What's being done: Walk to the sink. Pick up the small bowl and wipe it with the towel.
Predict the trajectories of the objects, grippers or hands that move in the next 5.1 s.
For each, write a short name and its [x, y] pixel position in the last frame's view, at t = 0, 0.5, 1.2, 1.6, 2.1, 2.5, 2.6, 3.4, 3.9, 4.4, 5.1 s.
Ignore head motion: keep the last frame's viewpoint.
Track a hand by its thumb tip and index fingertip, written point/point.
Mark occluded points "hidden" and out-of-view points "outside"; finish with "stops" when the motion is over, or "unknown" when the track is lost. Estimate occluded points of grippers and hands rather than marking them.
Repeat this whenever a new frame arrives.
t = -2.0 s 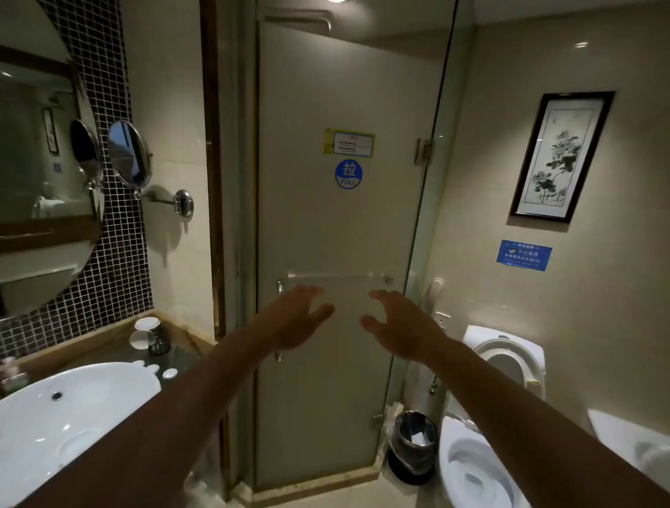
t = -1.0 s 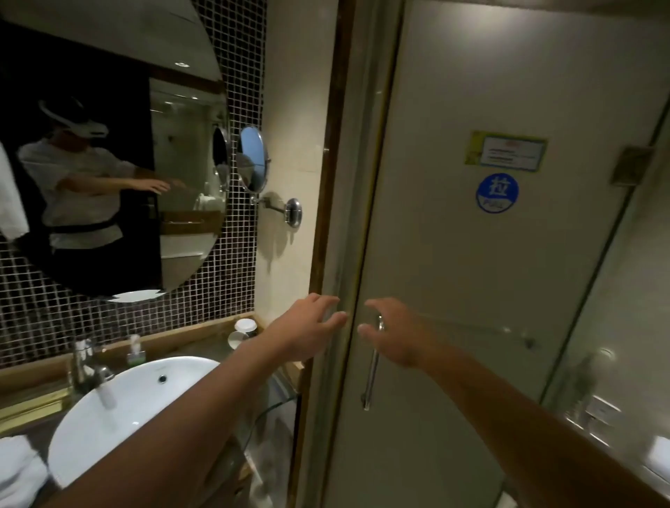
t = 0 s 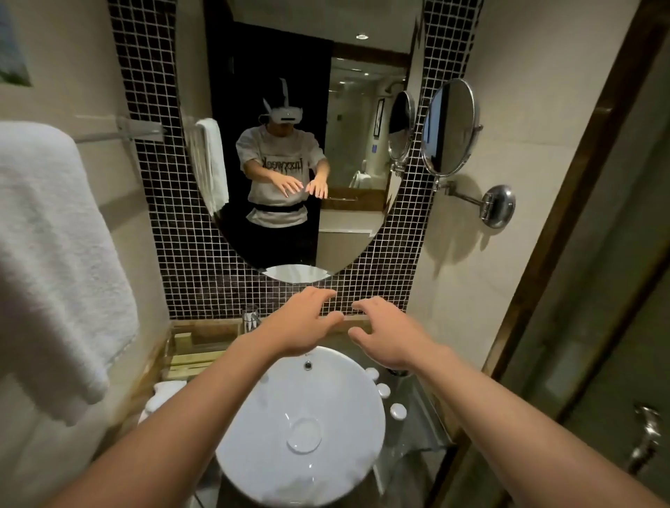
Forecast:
small white shell-shaped bowl: [305, 436] [305, 436] [305, 436] [305, 436] [305, 436] [301, 429] [300, 419] [252, 395] [240, 384] [246, 370] [246, 375]
crumpled white hand towel: [163, 399] [163, 399] [163, 399] [163, 399] [163, 399] [163, 399] [163, 399] [163, 399] [181, 407] [194, 390] [193, 396]
left hand: [342, 310]/[336, 287] [328, 288]/[321, 270] [309, 325]/[308, 307] [302, 360]/[301, 346] [295, 418]/[295, 416] [289, 413]/[288, 413] [289, 405]/[286, 405] [221, 378]/[217, 369] [184, 404]/[181, 393] [242, 370]/[239, 367] [240, 371]/[243, 368]
right hand: [349, 327]/[353, 301] [338, 296]/[333, 274] [317, 326]/[311, 314] [311, 366]/[306, 356] [309, 412]/[304, 410] [311, 411]/[305, 417] [310, 404]/[304, 409] [261, 380]/[262, 377] [246, 378]/[249, 372] stops

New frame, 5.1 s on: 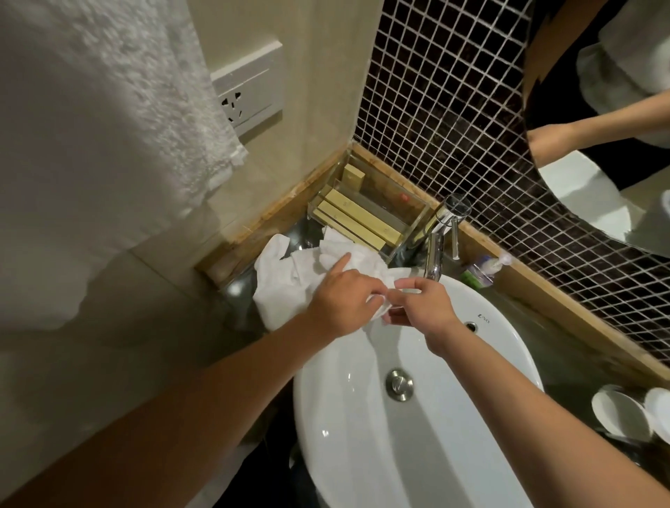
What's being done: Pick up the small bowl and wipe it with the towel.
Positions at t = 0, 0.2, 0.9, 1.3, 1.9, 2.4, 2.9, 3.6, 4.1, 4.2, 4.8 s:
small white shell-shaped bowl: [383, 300] [382, 304] [379, 311] [385, 315] [383, 308] [401, 309] [389, 330] [395, 325] [405, 319] [403, 316] [395, 328]
crumpled white hand towel: [309, 278] [313, 278] [310, 281] [310, 284] [306, 282] [314, 287] [317, 288] [324, 289] [327, 294] [325, 293] [316, 289]
left hand: [379, 291]/[386, 287] [365, 309]/[385, 303] [359, 317]/[376, 299] [383, 297]/[390, 288] [372, 280]/[378, 271] [386, 318]/[402, 308] [361, 337]/[385, 324] [352, 341]/[373, 338] [371, 342]/[388, 337] [377, 332]/[387, 331] [373, 330]/[392, 311]
right hand: [388, 298]/[394, 289] [390, 302]/[396, 290] [389, 304]/[392, 296] [387, 310]/[389, 301] [399, 308]/[401, 299] [403, 309]/[403, 305] [396, 319]/[394, 315] [406, 323]/[402, 316] [407, 315]/[402, 307] [404, 312]/[400, 302] [401, 321]/[397, 308]

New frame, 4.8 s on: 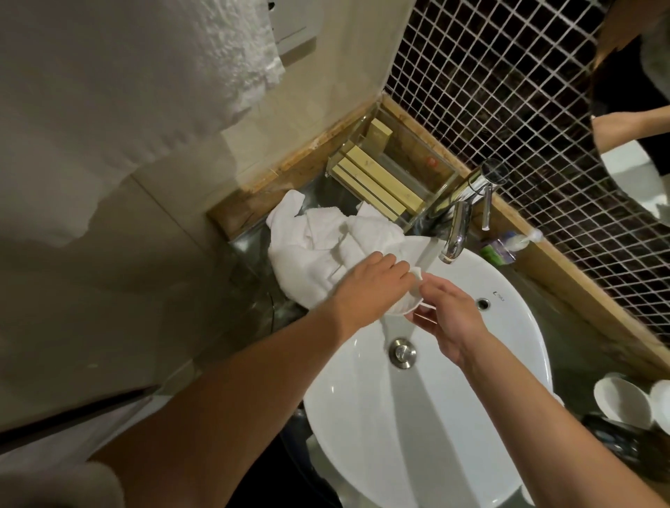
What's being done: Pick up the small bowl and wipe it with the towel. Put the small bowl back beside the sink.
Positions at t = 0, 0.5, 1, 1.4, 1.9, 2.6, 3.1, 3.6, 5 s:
small white shell-shaped bowl: [408, 296] [398, 294] [392, 263] [394, 262] [390, 260] [444, 294] [558, 351] [587, 346] [563, 338]
crumpled white hand towel: [330, 249] [326, 248] [326, 228] [328, 226] [321, 214] [318, 226] stops
left hand: [385, 297]/[407, 279] [378, 296]/[402, 273] [361, 251]/[372, 229] [337, 252]/[357, 228] [327, 241]/[334, 226] [417, 263]/[423, 266] [550, 324]/[553, 314] [585, 326]/[573, 320] [560, 320]/[548, 311]
right hand: [416, 290]/[412, 277] [408, 286]/[403, 274] [415, 266]/[415, 254] [415, 262]/[414, 252] [412, 262]/[411, 250] [477, 304]/[474, 285] [587, 374]/[594, 362] [611, 356]/[604, 353] [579, 344]/[586, 344]

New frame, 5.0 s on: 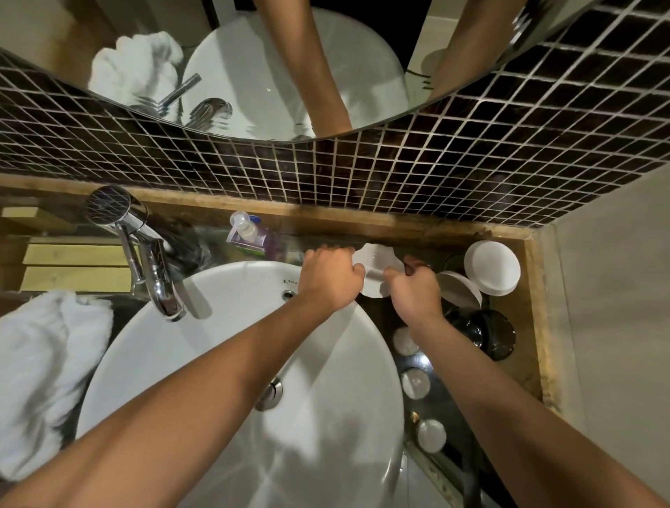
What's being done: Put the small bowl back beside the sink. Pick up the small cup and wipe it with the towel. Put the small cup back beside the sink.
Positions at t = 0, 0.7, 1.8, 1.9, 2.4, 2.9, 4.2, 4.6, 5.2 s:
small round white cup: [405, 340] [405, 340] hidden hidden [399, 318] [369, 271] [364, 267] stops
small round white cup: [416, 383] [416, 383] [420, 388] [420, 387] [404, 378] [394, 298] [387, 265] stops
small round white cup: [430, 436] [430, 436] [430, 436] [430, 436] [430, 436] [430, 436] [430, 436] [429, 432] [420, 414]
left hand: [357, 260]/[352, 253] [360, 265]/[352, 246] [417, 358]/[424, 330] [413, 357]/[424, 327] [397, 324]/[404, 299] [370, 277]/[376, 249] [397, 332]/[399, 316] [434, 422]/[437, 397] [414, 429]/[417, 405]
right hand: [389, 267]/[404, 255] [389, 262]/[402, 251] [425, 401]/[428, 374] [424, 400]/[428, 373] [411, 394]/[409, 364] [395, 310]/[399, 274] [422, 352]/[425, 322] [435, 454]/[446, 432] [419, 435]/[434, 413]

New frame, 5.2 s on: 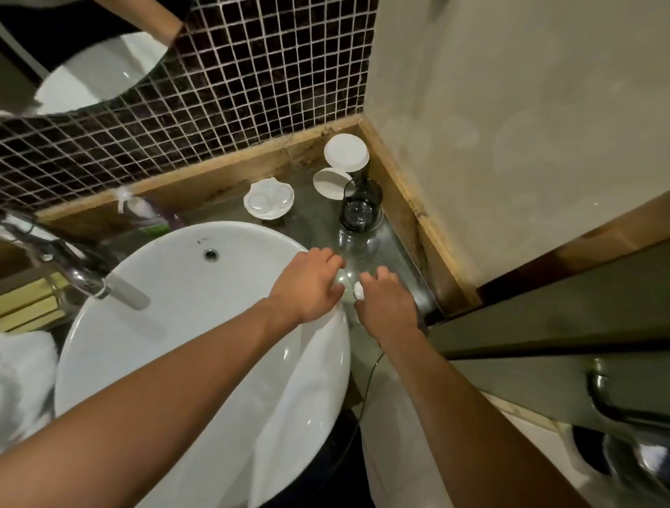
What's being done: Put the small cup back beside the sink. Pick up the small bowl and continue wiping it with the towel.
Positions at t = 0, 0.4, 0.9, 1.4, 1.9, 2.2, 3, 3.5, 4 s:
small round white cup: [359, 290] [343, 259] [281, 201] [263, 196] [273, 191] [274, 192] [270, 190] [273, 191] [264, 191]
left hand: [340, 283]/[337, 268] [316, 256]/[313, 245] [253, 209]/[249, 203] [244, 199]/[243, 193] [263, 205]/[256, 182] [257, 207]/[256, 179] [257, 206]/[246, 188] [269, 205]/[251, 192] [267, 203]/[246, 193]
right hand: [359, 298]/[362, 277] [347, 265]/[346, 248] [283, 209]/[283, 192] [265, 198]/[260, 181] [287, 198]/[280, 184] [288, 198]/[279, 177] [288, 196]/[278, 174] [288, 196]/[279, 179] [276, 209]/[268, 185]

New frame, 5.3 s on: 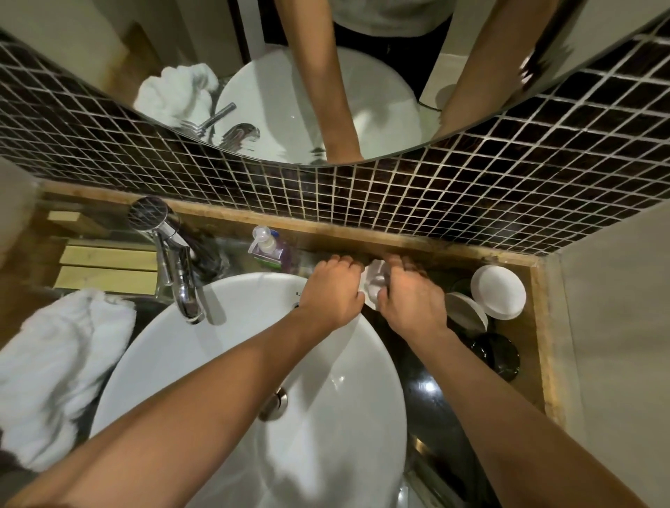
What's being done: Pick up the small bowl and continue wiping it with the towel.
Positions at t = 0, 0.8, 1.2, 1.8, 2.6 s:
left hand: [365, 287]/[362, 267] [383, 292]/[380, 268] [381, 290]/[372, 273] [372, 283]/[361, 259] [368, 280]/[357, 263]
right hand: [380, 287]/[385, 259] [396, 284]/[397, 263] [401, 291]/[401, 266] [409, 298]/[421, 268] [390, 287]/[394, 266]

